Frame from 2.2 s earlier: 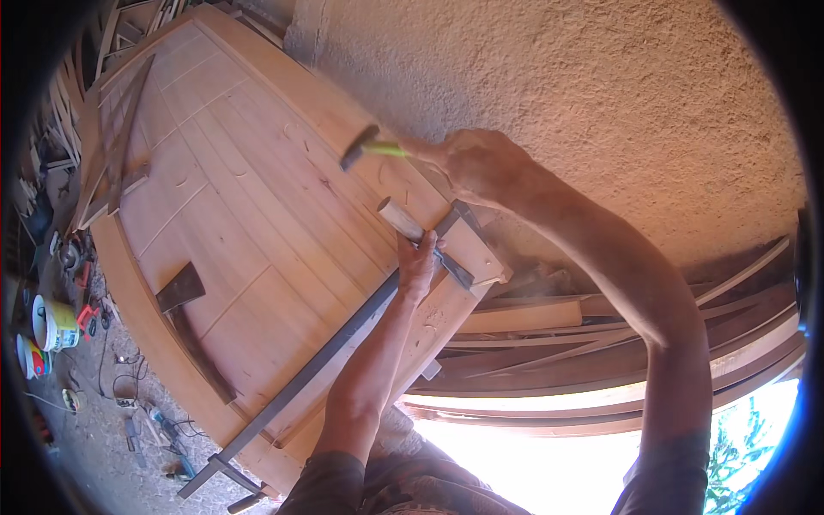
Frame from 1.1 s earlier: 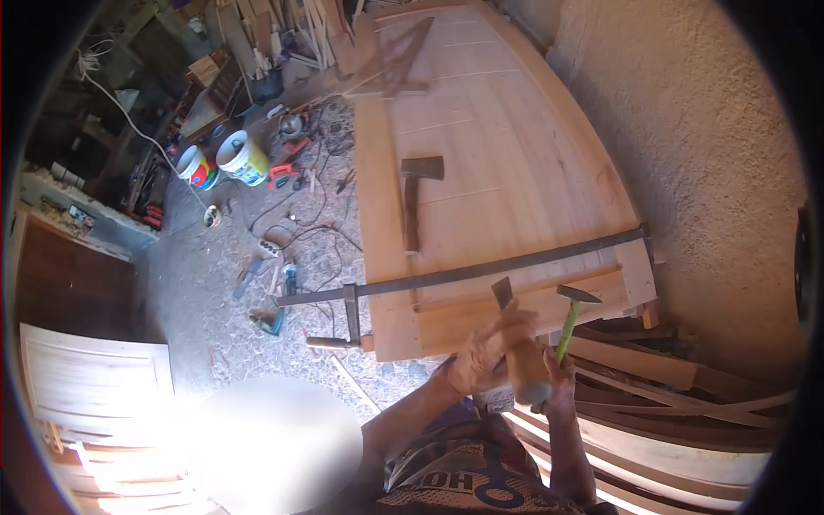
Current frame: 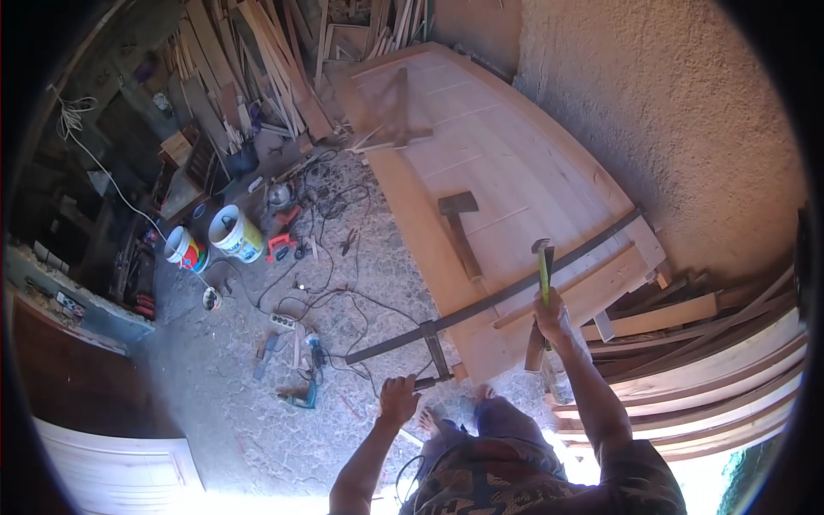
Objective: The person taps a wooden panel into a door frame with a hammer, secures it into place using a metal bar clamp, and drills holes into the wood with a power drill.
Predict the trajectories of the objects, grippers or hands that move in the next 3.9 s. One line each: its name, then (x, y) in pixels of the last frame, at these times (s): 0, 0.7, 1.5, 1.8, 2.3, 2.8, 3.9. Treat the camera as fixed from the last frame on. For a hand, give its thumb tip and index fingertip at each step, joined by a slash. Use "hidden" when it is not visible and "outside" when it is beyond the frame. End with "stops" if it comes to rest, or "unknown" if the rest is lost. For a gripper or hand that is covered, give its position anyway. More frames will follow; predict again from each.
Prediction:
hammer with green handle: (545, 277) (544, 197) (543, 214) stops
chisel with wooden handle: (537, 335) (542, 224) (542, 234) stops
long metal bar clamp: (505, 294) (525, 304) (519, 301) (510, 302) (519, 296) (508, 293) (514, 298)
right hand: (538, 301)/(536, 296) (544, 219)/(545, 214) (433, 392)/(427, 382) (422, 394)/(418, 383) (412, 391)/(406, 373) (412, 392)/(411, 383) (421, 392)/(421, 386)

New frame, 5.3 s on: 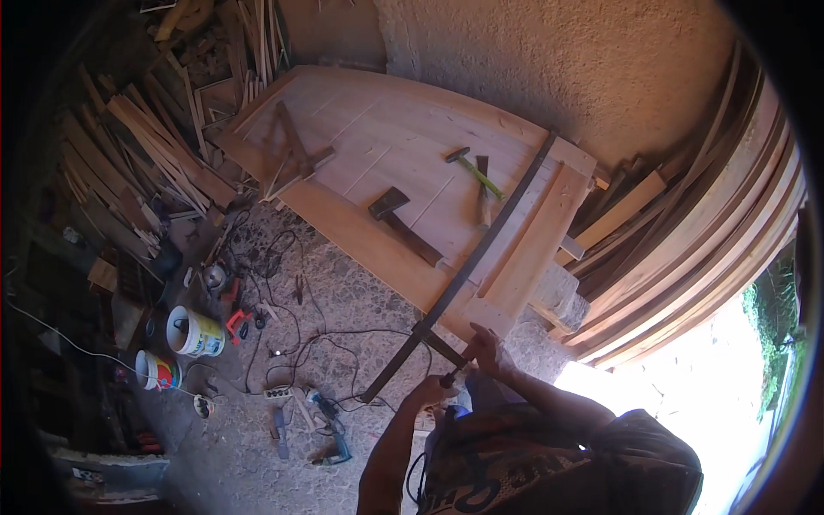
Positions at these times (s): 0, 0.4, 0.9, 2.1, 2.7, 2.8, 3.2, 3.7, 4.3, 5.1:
long metal bar clamp: (471, 264) (479, 265) (485, 256) (483, 259) (360, 196) (336, 184) (276, 167) (244, 148) (259, 123) (266, 129)
left hand: (457, 390)/(450, 384) (460, 386)/(453, 378) (464, 382)/(457, 374) (393, 369)/(374, 348) (309, 320)/(302, 327) (287, 305)/(279, 315) (243, 275)/(237, 285) (204, 228)/(202, 239) (214, 175)/(214, 183) (220, 178)/(221, 184)
right hand: (479, 345)/(478, 327) (480, 318)/(482, 307) (473, 302)/(475, 296) (500, 237)/(498, 247) (379, 183)/(377, 194) (358, 176)/(356, 186) (291, 162)/(291, 168) (255, 150)/(255, 156) (269, 124)/(268, 129) (270, 134)/(277, 138)

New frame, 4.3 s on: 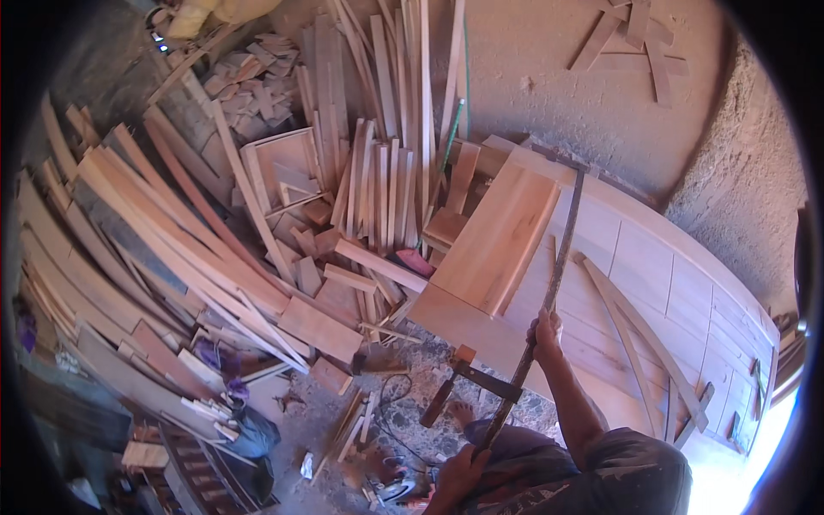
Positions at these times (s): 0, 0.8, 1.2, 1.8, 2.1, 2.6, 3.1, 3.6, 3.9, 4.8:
long metal bar clamp: (546, 315) (532, 313) (530, 317) (519, 320) (516, 323) (521, 327) (524, 323) (523, 328) (544, 345) (546, 345)
left hand: (489, 453)/(474, 456) (468, 435)/(464, 440) (472, 438)/(469, 445) (429, 393)/(421, 382) (421, 393)/(432, 399) (436, 386)/(442, 391) (435, 357)/(444, 354) (451, 328)/(453, 320) (446, 326)/(452, 322) (448, 329)/(454, 315)
right hand: (542, 306)/(541, 317) (525, 315)/(534, 322) (515, 325)/(539, 317) (483, 395)/(488, 392) (484, 391)/(482, 390) (490, 391)/(503, 384) (489, 394)/(508, 385) (504, 394)/(517, 383) (524, 408)/(540, 393) (527, 410)/(543, 394)

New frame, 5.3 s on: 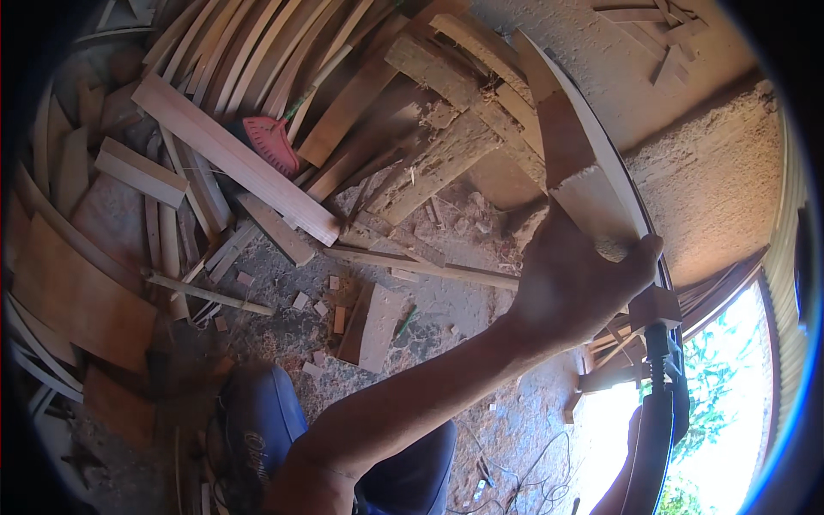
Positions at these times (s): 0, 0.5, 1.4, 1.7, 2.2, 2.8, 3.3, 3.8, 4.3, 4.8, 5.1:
long metal bar clamp: (662, 270) (664, 269) (628, 253) (618, 257) (605, 244) (591, 218) (590, 231) (598, 244) (601, 240) (577, 239) (585, 230)
left hand: (650, 247)/(624, 226) (649, 246)/(620, 223) (579, 363)/(546, 354) (570, 358)/(541, 356) (577, 349)/(536, 338) (531, 309)/(503, 318) (530, 317)/(502, 334) (538, 313)/(514, 328) (546, 293)/(524, 314) (522, 304)/(476, 309) (538, 300)/(496, 312)
right hand: (683, 381)/(674, 353) (679, 382)/(671, 352) (647, 378)/(617, 364) (625, 378)/(604, 380) (607, 381)/(591, 389) (605, 366)/(581, 365) (597, 397)/(579, 389) (611, 394)/(587, 424) (607, 382)/(587, 418) (584, 384)/(547, 416) (578, 384)/(543, 411)

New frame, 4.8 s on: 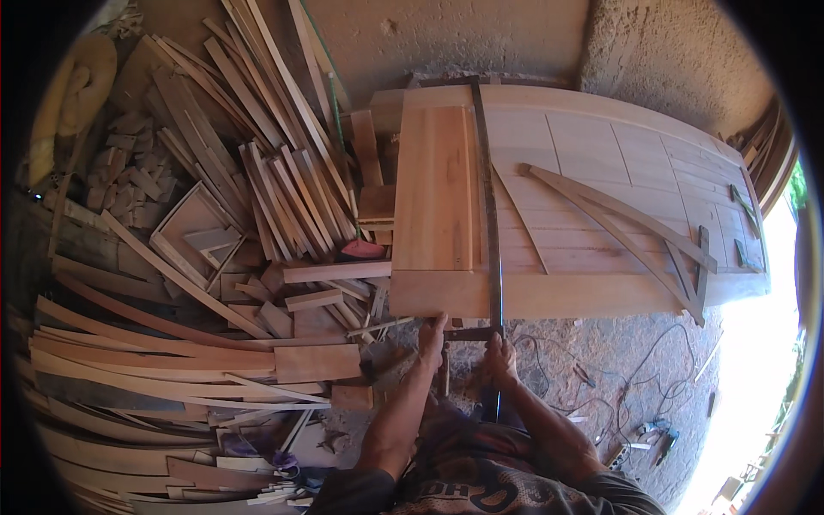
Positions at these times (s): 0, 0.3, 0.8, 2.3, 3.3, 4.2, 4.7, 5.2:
left hand: (444, 313)/(442, 313) (448, 311)/(447, 313) (449, 310)/(449, 313) (449, 309)/(449, 318) (457, 364)/(447, 365) (450, 307)/(451, 309) stops
right hand: (496, 334)/(488, 348) (496, 334)/(490, 345) (497, 335)/(493, 344) (494, 335)/(492, 345) (498, 332)/(491, 350) (492, 336)/(494, 341) (488, 349)/(494, 336) (495, 336)/(493, 345)

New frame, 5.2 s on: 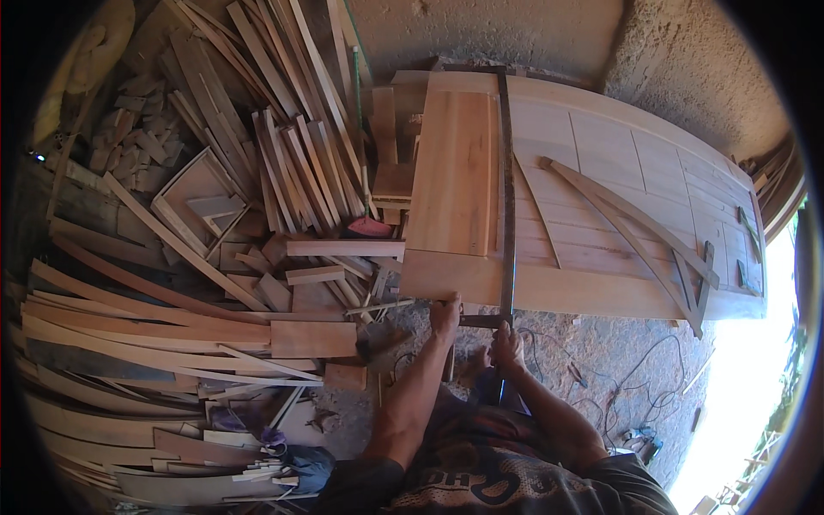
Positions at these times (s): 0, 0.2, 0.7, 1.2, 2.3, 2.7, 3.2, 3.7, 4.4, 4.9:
left hand: (457, 291)/(458, 298) (460, 294)/(462, 302) (454, 367)/(460, 370) (463, 350)/(465, 357) (450, 289)/(452, 303) (460, 342)/(463, 349) (462, 337)/(453, 343) (452, 293)/(458, 305) (460, 345)/(465, 348) (463, 352)/(457, 349)
right hand: (499, 325)/(496, 335) (506, 321)/(499, 335) (504, 326)/(499, 343) (487, 341)/(494, 340) (500, 316)/(511, 305) (514, 277)/(516, 263) (508, 265)/(507, 248) stops

